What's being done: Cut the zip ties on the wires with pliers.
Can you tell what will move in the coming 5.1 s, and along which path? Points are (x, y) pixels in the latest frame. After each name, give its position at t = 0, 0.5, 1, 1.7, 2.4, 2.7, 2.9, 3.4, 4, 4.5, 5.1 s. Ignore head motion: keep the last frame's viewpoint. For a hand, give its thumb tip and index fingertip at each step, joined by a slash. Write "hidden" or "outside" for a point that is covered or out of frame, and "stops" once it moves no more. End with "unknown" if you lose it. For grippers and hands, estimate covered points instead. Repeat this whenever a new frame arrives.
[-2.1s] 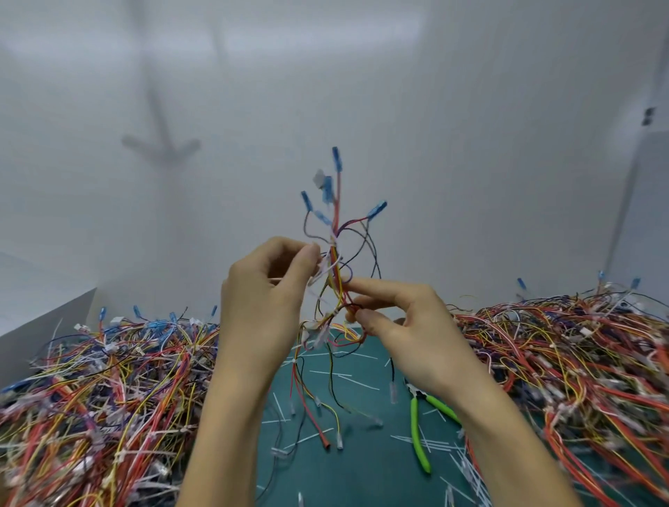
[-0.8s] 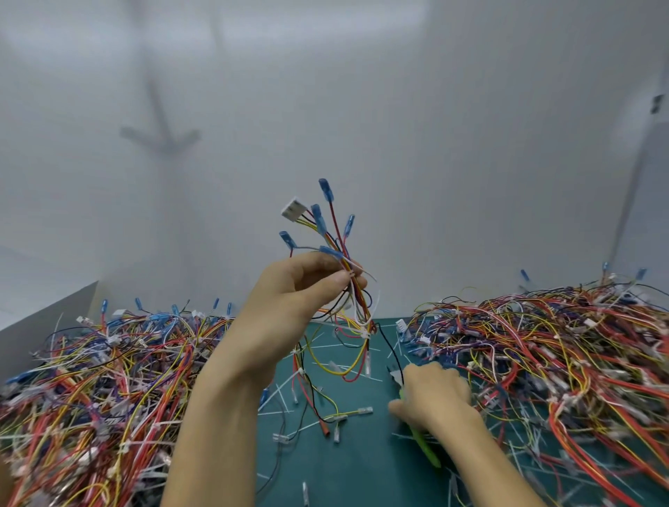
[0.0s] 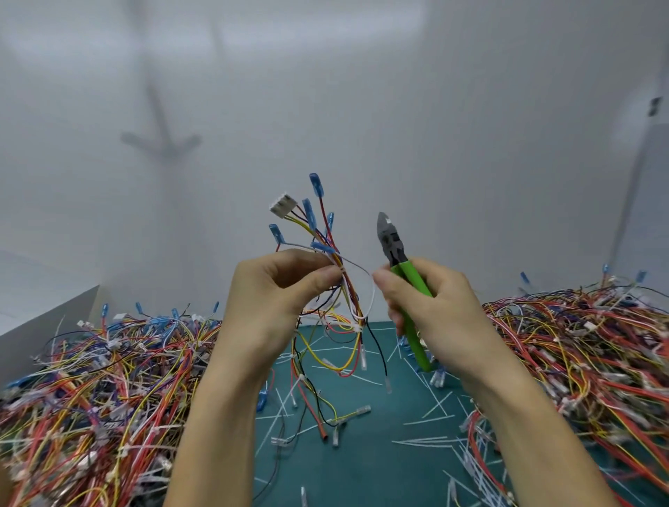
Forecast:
multicolored wire harness: (348, 298) (351, 291) (320, 294) (317, 300) (315, 305) (317, 304) (316, 304) (317, 306) (326, 306) stops
green-handled cutting pliers: (406, 277) (386, 270) (363, 292) (369, 326) (366, 326) (370, 327) (350, 294) (364, 324) (372, 324) (368, 326) (362, 325)
left hand: (340, 271)/(341, 265) (349, 263)/(356, 257) (310, 263)/(314, 262) (314, 260)/(330, 245) (311, 265)/(323, 245) (309, 268)/(319, 263) (317, 248)/(325, 264) (319, 264)/(318, 257) (329, 271)/(326, 264) stops
right hand: (378, 269)/(376, 284) (353, 274)/(355, 279) (353, 268)/(339, 295) (362, 279)/(347, 330) (356, 281)/(344, 329) (354, 284)/(350, 329) (350, 283)/(359, 322) (353, 282)/(344, 327) (356, 279)/(351, 323) (359, 281)/(347, 327) (358, 283)/(339, 333)

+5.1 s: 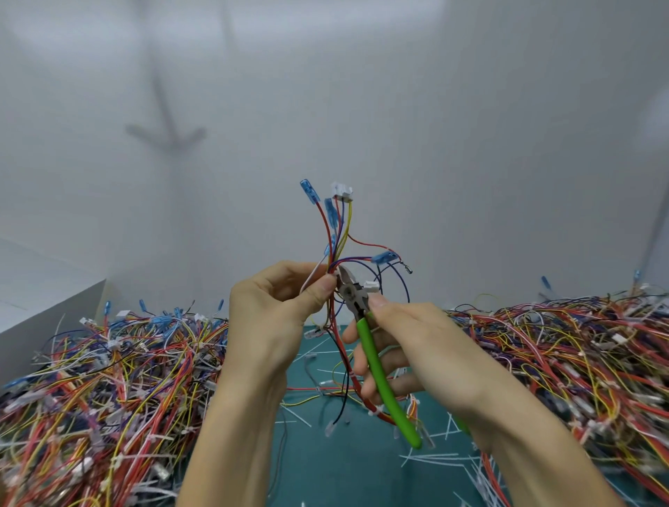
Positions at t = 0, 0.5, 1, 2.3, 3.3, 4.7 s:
multicolored wire harness: (331, 310) (329, 314) (325, 313) (341, 319) (384, 292) (374, 307)
green-handled cutting pliers: (370, 342) (371, 342) (367, 341) (362, 301) (432, 274) (435, 273)
left hand: (335, 278)/(331, 269) (332, 278)/(330, 269) (331, 276)/(329, 265) (347, 276)/(342, 273) (329, 246)/(336, 237) (369, 259)/(369, 290)
right hand: (367, 293)/(345, 346) (366, 293)/(351, 352) (363, 290)/(346, 351) (362, 291)/(367, 332) (377, 287)/(393, 278) (380, 283)/(402, 274)

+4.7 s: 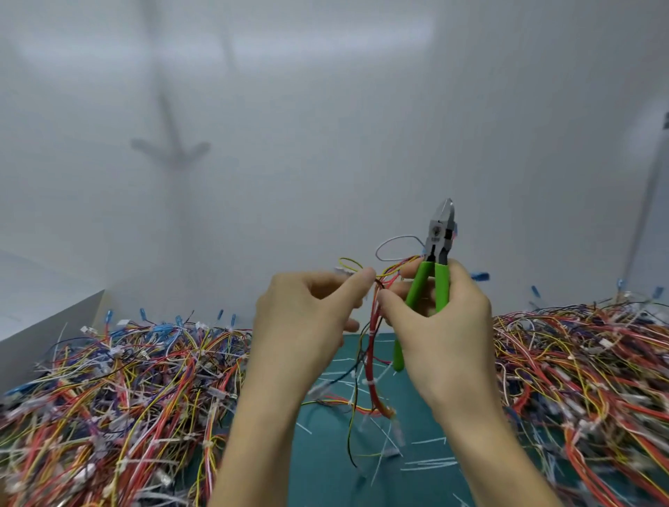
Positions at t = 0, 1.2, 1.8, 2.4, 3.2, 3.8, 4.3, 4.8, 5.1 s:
multicolored wire harness: (375, 308) (345, 295) (351, 300) (353, 302) (350, 304) (350, 304) (347, 300) (347, 297) (342, 309)
green-handled cutting pliers: (432, 276) (401, 334) (385, 307) (384, 307) (382, 307) (381, 305) (378, 301) (400, 332) (413, 301)
left hand: (371, 263)/(370, 293) (341, 272)/(360, 273) (347, 277)/(359, 281) (347, 279)/(356, 282) (346, 281)/(353, 281) (347, 279)/(354, 279) (342, 274)/(351, 276) (343, 271)/(353, 271) (333, 272)/(344, 288)
right hand: (380, 286)/(401, 277) (388, 289)/(386, 348) (390, 292)/(397, 345) (390, 296)/(403, 339) (385, 298)/(405, 345) (385, 298)/(403, 346) (381, 294)/(398, 339) (383, 289)/(391, 348) (400, 256)/(389, 307)

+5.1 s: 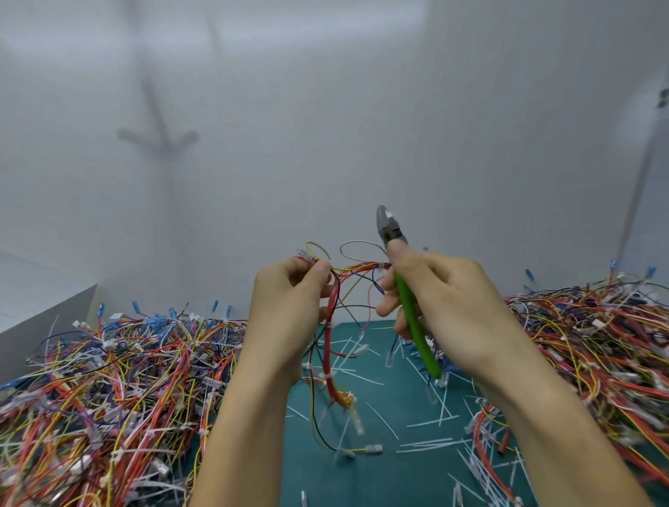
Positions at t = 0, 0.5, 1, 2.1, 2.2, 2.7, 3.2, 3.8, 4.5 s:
multicolored wire harness: (333, 295) (365, 306) (378, 308) (348, 298) stops
green-handled cutting pliers: (403, 284) (401, 275) (406, 267) (389, 323) (390, 325) (392, 329) (387, 320) (376, 298) (378, 297)
left hand: (324, 258)/(335, 273) (334, 254)/(341, 257) (375, 305)/(374, 292) (339, 275)/(336, 260) (339, 274)/(334, 260) (337, 271)/(332, 256) (339, 270)/(336, 254) (341, 271)/(338, 255) (345, 272)/(345, 254)
right hand: (389, 239)/(380, 291) (361, 297)/(372, 289) (372, 293)/(383, 283) (374, 273)/(372, 329) (376, 277)/(376, 336) (373, 281)/(376, 338) (370, 279)/(387, 328) (373, 279)/(392, 329) (378, 280)/(403, 331)

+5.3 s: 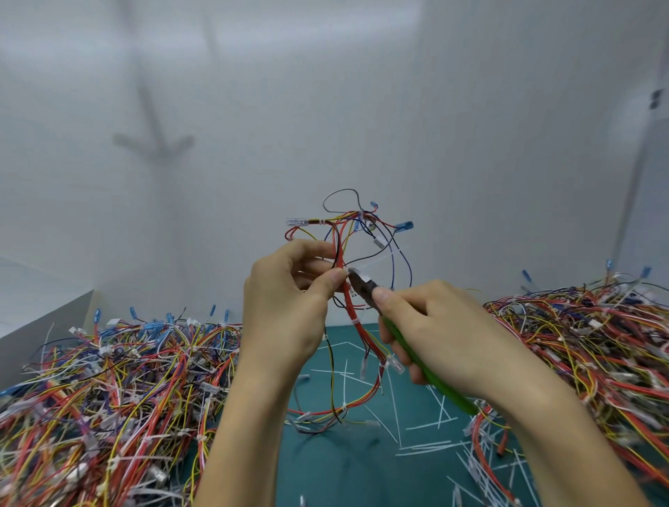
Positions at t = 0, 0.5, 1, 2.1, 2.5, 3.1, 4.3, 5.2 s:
multicolored wire harness: (347, 296) (343, 294) (344, 288) (366, 296) (369, 294) (340, 290) stops
green-handled cutting pliers: (394, 328) (389, 330) (381, 324) (414, 260) (413, 261) (365, 296) (357, 293) (378, 328)
left hand: (340, 271)/(339, 252) (336, 268)/(334, 248) (333, 265)/(331, 246) (365, 275)/(338, 227) (365, 274)/(330, 226) (327, 264)/(296, 225) (330, 267)/(304, 225) (334, 268)/(307, 218)
right hand: (374, 283)/(394, 339) (370, 281)/(380, 341) (368, 275)/(365, 338) (360, 276)/(384, 269) (362, 273)/(386, 269) (355, 287)/(375, 325) (352, 279)/(367, 327) (355, 280)/(373, 339)

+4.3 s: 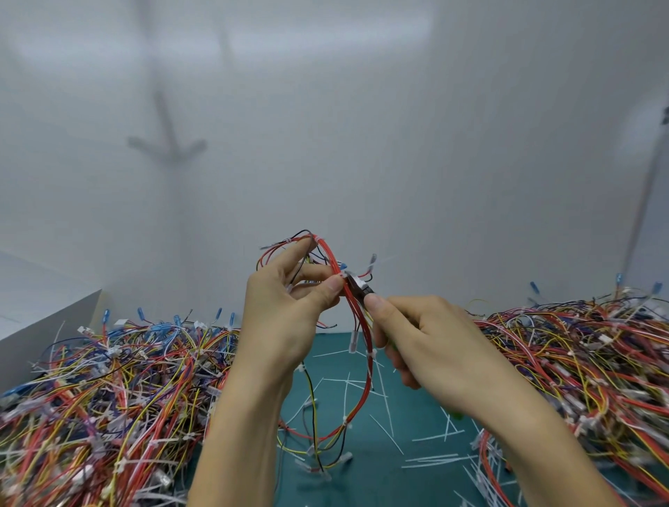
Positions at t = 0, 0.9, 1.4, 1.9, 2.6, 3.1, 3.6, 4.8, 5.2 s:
multicolored wire harness: (353, 301) (354, 301) (355, 298) (357, 296) (389, 290) (404, 301) (406, 300) (400, 302) (387, 310)
green-handled cutting pliers: (370, 302) (391, 338) (392, 338) (396, 327) (424, 278) (463, 262) (478, 259) (463, 262) (427, 276)
left hand: (342, 275)/(317, 232) (346, 276)/(320, 225) (348, 276)/(323, 223) (349, 272)/(321, 220) (378, 272)/(355, 225) (339, 370)/(336, 367) (378, 382)/(377, 357) (332, 303)/(330, 316) (337, 284)/(351, 267)
right hand: (366, 288)/(378, 336) (368, 289)/(384, 349) (369, 287)/(384, 350) (380, 274)/(380, 339) (380, 286)/(388, 282) (418, 266)/(423, 269) (434, 255)/(438, 256) (422, 261)/(430, 260) (391, 279)/(399, 286)

